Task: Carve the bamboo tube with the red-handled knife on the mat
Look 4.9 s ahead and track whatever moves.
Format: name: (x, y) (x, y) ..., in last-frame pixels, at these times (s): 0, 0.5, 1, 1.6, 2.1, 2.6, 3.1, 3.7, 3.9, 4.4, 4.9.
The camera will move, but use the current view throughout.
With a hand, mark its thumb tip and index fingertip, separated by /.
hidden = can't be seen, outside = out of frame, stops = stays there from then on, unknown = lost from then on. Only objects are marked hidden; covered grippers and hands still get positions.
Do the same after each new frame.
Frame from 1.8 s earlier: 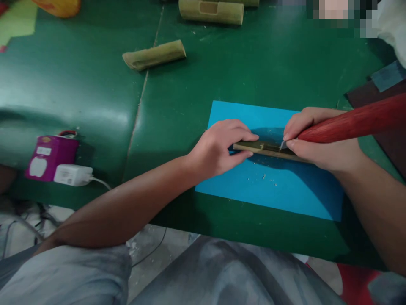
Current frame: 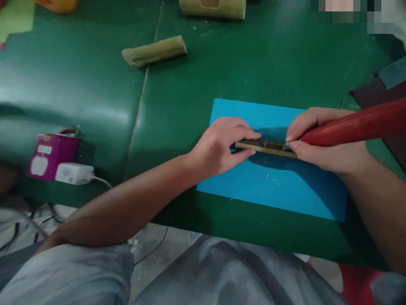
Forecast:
red-handled carving knife: (352, 127) (350, 128) (352, 126) (349, 127) (353, 127) (339, 129) (341, 131) (337, 139) (338, 148) (338, 138) (339, 133)
right hand: (288, 141)/(292, 143) (282, 141)/(290, 143) (285, 136)/(294, 140) (285, 143)/(290, 144) (282, 132)/(287, 135) (270, 148)/(275, 135) (268, 151)/(269, 142) (264, 151)/(273, 146) (269, 150)/(271, 151) (266, 148)/(268, 149) (267, 143)/(273, 143)

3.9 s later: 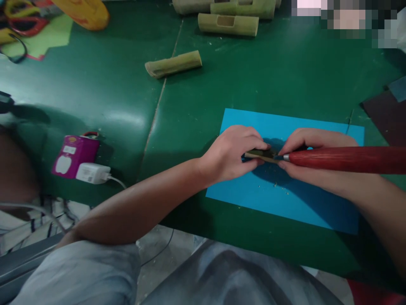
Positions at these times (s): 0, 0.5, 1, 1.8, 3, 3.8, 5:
red-handled carving knife: (349, 159) (348, 150) (350, 144) (349, 137) (354, 136) (360, 142) (361, 162)
slim bamboo tube with carved notch: (273, 157) (273, 156) (276, 157) (279, 156) (282, 156) (281, 158) (286, 153)
left hand: (259, 157)/(267, 151) (260, 158)/(268, 152) (262, 158)/(269, 150) (261, 156)/(267, 149) (261, 156)/(267, 149) (262, 160)/(270, 154) (352, 170)/(320, 130)
right hand: (278, 158)/(280, 159) (275, 156)/(277, 158) (276, 152)/(281, 152) (281, 144)/(289, 146) (286, 140)/(287, 138) (286, 141)/(289, 140) (289, 144)/(295, 139)

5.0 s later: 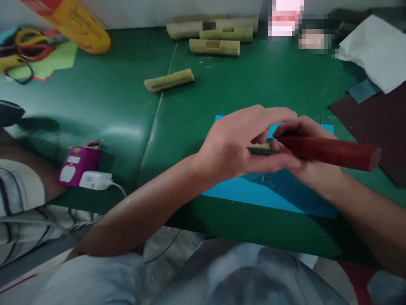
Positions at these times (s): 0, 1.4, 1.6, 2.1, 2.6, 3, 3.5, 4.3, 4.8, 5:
red-handled carving knife: (320, 151) (321, 136) (324, 135) (291, 170) (228, 111) (220, 122) (220, 140) (225, 140) (230, 142) (225, 137)
slim bamboo tube with carved notch: (266, 149) (274, 149) (274, 148) (274, 148) (274, 148) (266, 148) (259, 152) stops
left hand: (303, 154)/(287, 128) (255, 152)/(253, 148) (256, 153)/(253, 147) (280, 187)/(284, 150) (244, 109)/(244, 92) (251, 117)/(252, 110) (255, 133)/(254, 141) (260, 141)/(252, 148) (259, 142)/(250, 150) (257, 141)/(247, 148)
right hand: (267, 141)/(272, 137) (272, 135)/(274, 134) (273, 134)/(275, 132) (270, 143)/(267, 144) (274, 150)/(281, 139) (270, 155)/(281, 157) (260, 158)/(266, 159) (258, 161)/(261, 159) (257, 157)/(262, 159) (256, 158)/(262, 159)

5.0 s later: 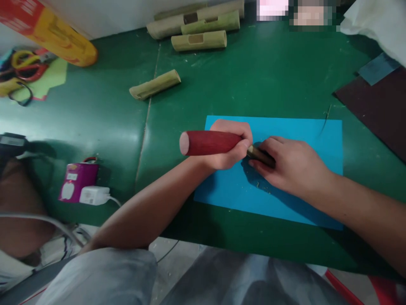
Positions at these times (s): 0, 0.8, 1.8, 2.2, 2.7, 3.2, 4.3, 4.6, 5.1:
red-handled carving knife: (214, 142) (217, 138) (212, 133) (223, 142) (207, 128) (218, 136) (219, 137) (210, 131) (220, 137)
left hand: (251, 143)/(241, 152) (254, 139)/(245, 149) (250, 134)/(243, 146) (253, 142)/(246, 151) (248, 134)/(237, 147) (253, 138)/(244, 148) (254, 140)/(246, 149) (252, 137)/(239, 149) (255, 140)/(246, 148)

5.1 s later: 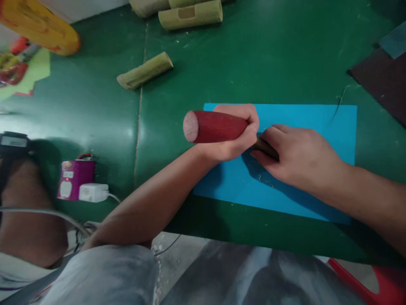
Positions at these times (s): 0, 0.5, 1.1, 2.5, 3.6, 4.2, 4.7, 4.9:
red-handled carving knife: (218, 127) (209, 121) (217, 125) (202, 125) (210, 127) (205, 126) stops
left hand: (258, 129)/(247, 138) (260, 121)/(242, 135) (265, 125)/(248, 136) (252, 130)/(240, 142) (260, 125)/(245, 137) (256, 126)/(242, 139) (255, 122)/(245, 136) unknown
right hand: (257, 149)/(260, 149) (257, 149)/(261, 150) (256, 149)/(260, 148) (258, 150)/(262, 150) (258, 149)/(262, 147) (257, 149)/(262, 148) (257, 152)/(259, 148) (253, 156)/(258, 150)

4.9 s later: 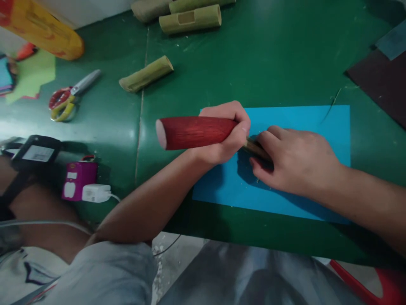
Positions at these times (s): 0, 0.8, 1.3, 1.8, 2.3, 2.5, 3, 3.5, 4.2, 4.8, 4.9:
red-handled carving knife: (201, 126) (204, 126) (213, 124) (203, 102) (217, 117) (199, 103) (210, 123) (220, 129) (190, 120) (196, 132) (195, 137)

